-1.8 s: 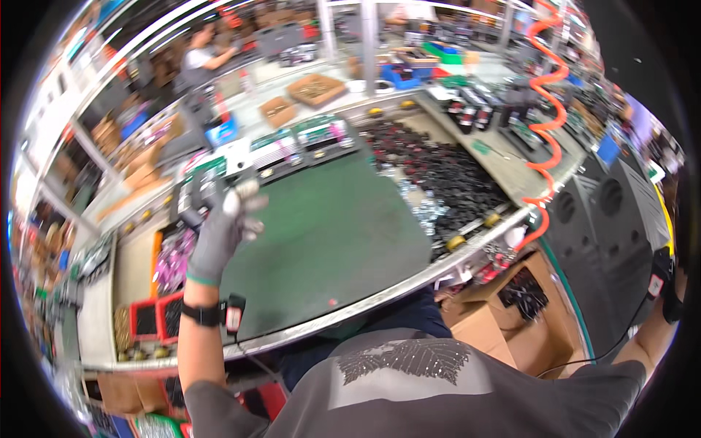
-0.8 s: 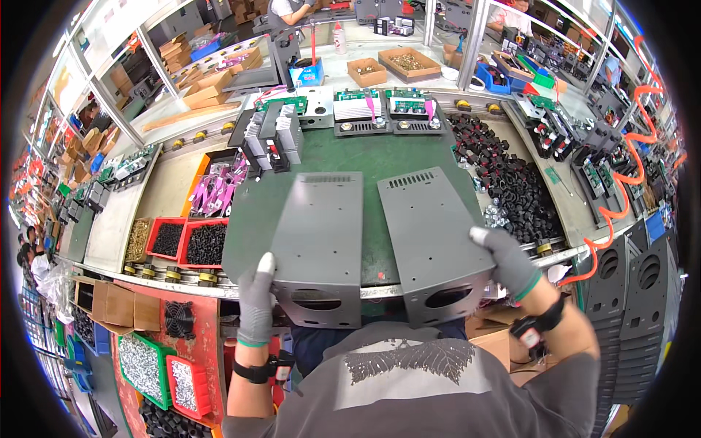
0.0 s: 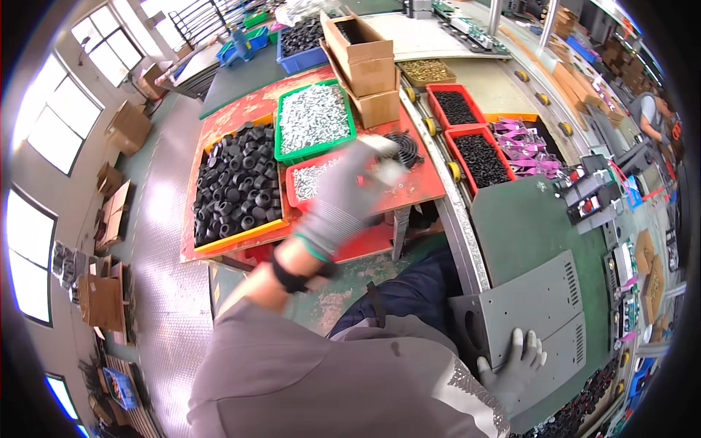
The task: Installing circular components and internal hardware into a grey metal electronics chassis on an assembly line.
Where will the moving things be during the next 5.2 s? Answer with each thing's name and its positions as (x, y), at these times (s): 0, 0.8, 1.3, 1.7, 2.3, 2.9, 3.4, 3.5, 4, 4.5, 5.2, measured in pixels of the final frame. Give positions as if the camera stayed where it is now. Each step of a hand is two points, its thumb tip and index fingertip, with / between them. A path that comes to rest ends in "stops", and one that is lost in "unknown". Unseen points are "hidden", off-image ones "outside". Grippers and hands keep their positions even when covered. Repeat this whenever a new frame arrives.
left hand: (383, 181)/(373, 159) (267, 161)/(265, 153) (256, 154)/(251, 145) (263, 166)/(256, 152) (261, 163)/(254, 155) (250, 154)/(238, 147) (251, 159)/(237, 155) stops

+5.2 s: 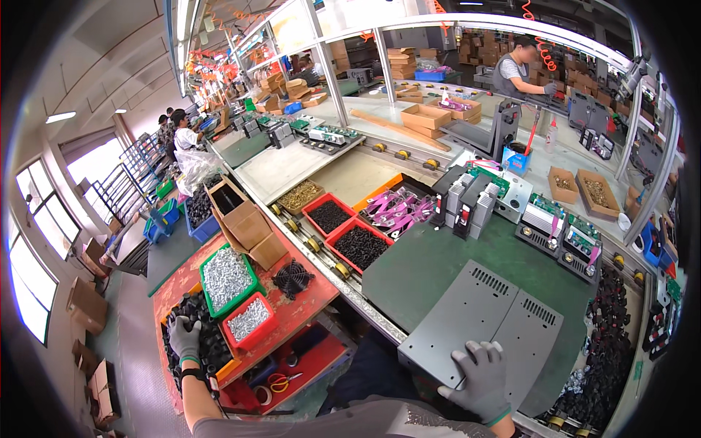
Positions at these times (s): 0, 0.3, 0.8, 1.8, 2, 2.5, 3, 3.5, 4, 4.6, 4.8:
red pneumatic screwdriver: outside outside outside outside outside (575, 381) (580, 345) (579, 346) (578, 347) (578, 354) (589, 354)
handful of black rubber feet: hidden (183, 323) (161, 274) (491, 326) (481, 313) stops
pair of black rubber feet: hidden hidden hidden hidden hidden hidden hidden hidden hidden (243, 290) (415, 318)
left hand: (199, 325)/(187, 325) (196, 324)/(183, 325) (172, 264)/(170, 265) (484, 341)/(507, 306) (469, 338)/(488, 293) (443, 332)/(458, 286) (161, 312)/(153, 306) (210, 337)/(199, 332) (205, 328)/(196, 327) (254, 296)/(251, 287) (415, 332)/(420, 314)
right hand: (443, 391)/(460, 357) (444, 391)/(461, 358) (476, 416)/(493, 380) outside outside (603, 365)/(575, 362) (566, 349)/(591, 335) (563, 348)/(585, 332) (564, 348)/(580, 331) (567, 362)/(582, 354) (579, 360)/(586, 352)

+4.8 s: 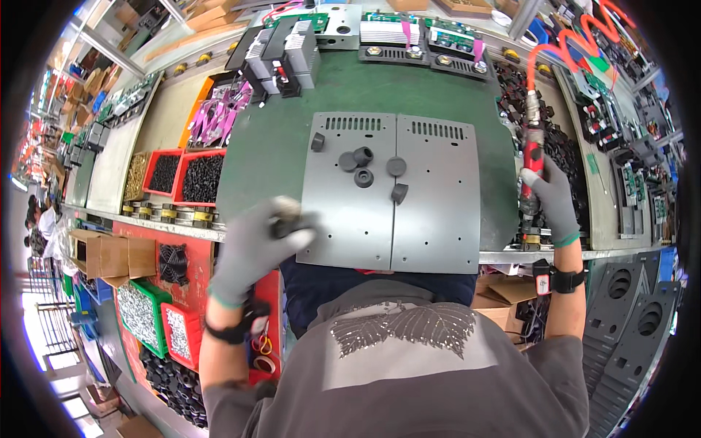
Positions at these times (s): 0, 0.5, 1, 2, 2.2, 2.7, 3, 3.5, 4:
red pneumatic screwdriver: (532, 162) (560, 186) (541, 202) (549, 169) (534, 163) (531, 160) (531, 162) (538, 160) (537, 184)
pair of black rubber feet: (285, 224) (338, 203) stops
handful of silver screws: hidden hidden hidden hidden hidden (145, 308) (135, 307) (131, 313) hidden
left hand: (300, 237)/(292, 213) (337, 200)/(330, 186) (323, 192)/(317, 175) (155, 385)/(150, 388) (141, 335)/(131, 332) (148, 303)/(141, 302) (134, 303)/(134, 307) (124, 313)/(123, 306) (128, 314)/(131, 321)
right hand: (523, 172)/(525, 159) (526, 179)/(538, 144) (505, 194)/(523, 163) (509, 176)/(511, 157) (499, 170)/(511, 147) (495, 167)/(503, 147) (495, 172)/(504, 146) (497, 174)/(507, 154) (503, 186)/(520, 168)

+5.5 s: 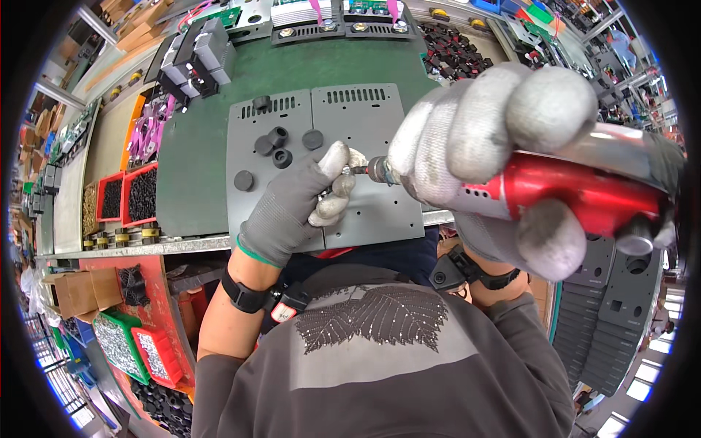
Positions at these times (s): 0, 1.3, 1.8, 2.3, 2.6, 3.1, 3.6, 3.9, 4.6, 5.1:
red pneumatic screwdriver: (548, 192) (518, 215) (530, 246) (501, 241) (438, 217) (447, 200) hidden hidden (611, 162) (435, 129)
black round rubber foot: hidden (319, 165) (362, 195) (412, 224) hidden hidden hidden hidden (432, 233) (432, 233)
left hand: (338, 147)/(358, 167) (324, 178)/(309, 161) (358, 203)/(348, 179) (412, 239)/(406, 216) (407, 242)/(406, 212) (396, 234)/(398, 211) unknown
right hand: (529, 300)/(512, 111) (497, 255)/(494, 181) (499, 261)/(502, 210) (445, 247)/(454, 222) (409, 242)/(410, 207) (418, 243)/(418, 222) unknown

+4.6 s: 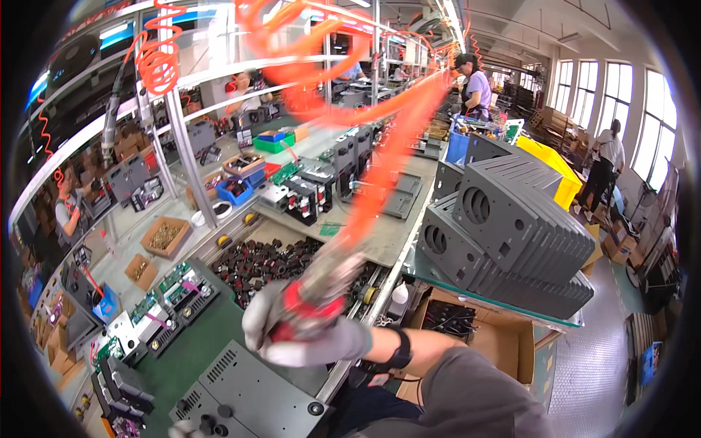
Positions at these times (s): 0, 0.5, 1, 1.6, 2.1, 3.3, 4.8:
red pneumatic screwdriver: (307, 307) (261, 360) (219, 387) (225, 385) (229, 384) hidden hidden
left hand: (174, 433)/(188, 427) (212, 412)/(223, 409) (226, 413)/(234, 416) (221, 412)/(230, 417) (232, 403)/(245, 412) (196, 393)/(206, 391) (192, 392)/(208, 396)
right hand: (274, 353)/(259, 332) (263, 377)/(251, 358) outside/(209, 417) outside/(202, 426) (234, 429)/(213, 402) (259, 386)/(254, 365) (258, 385)/(256, 365)

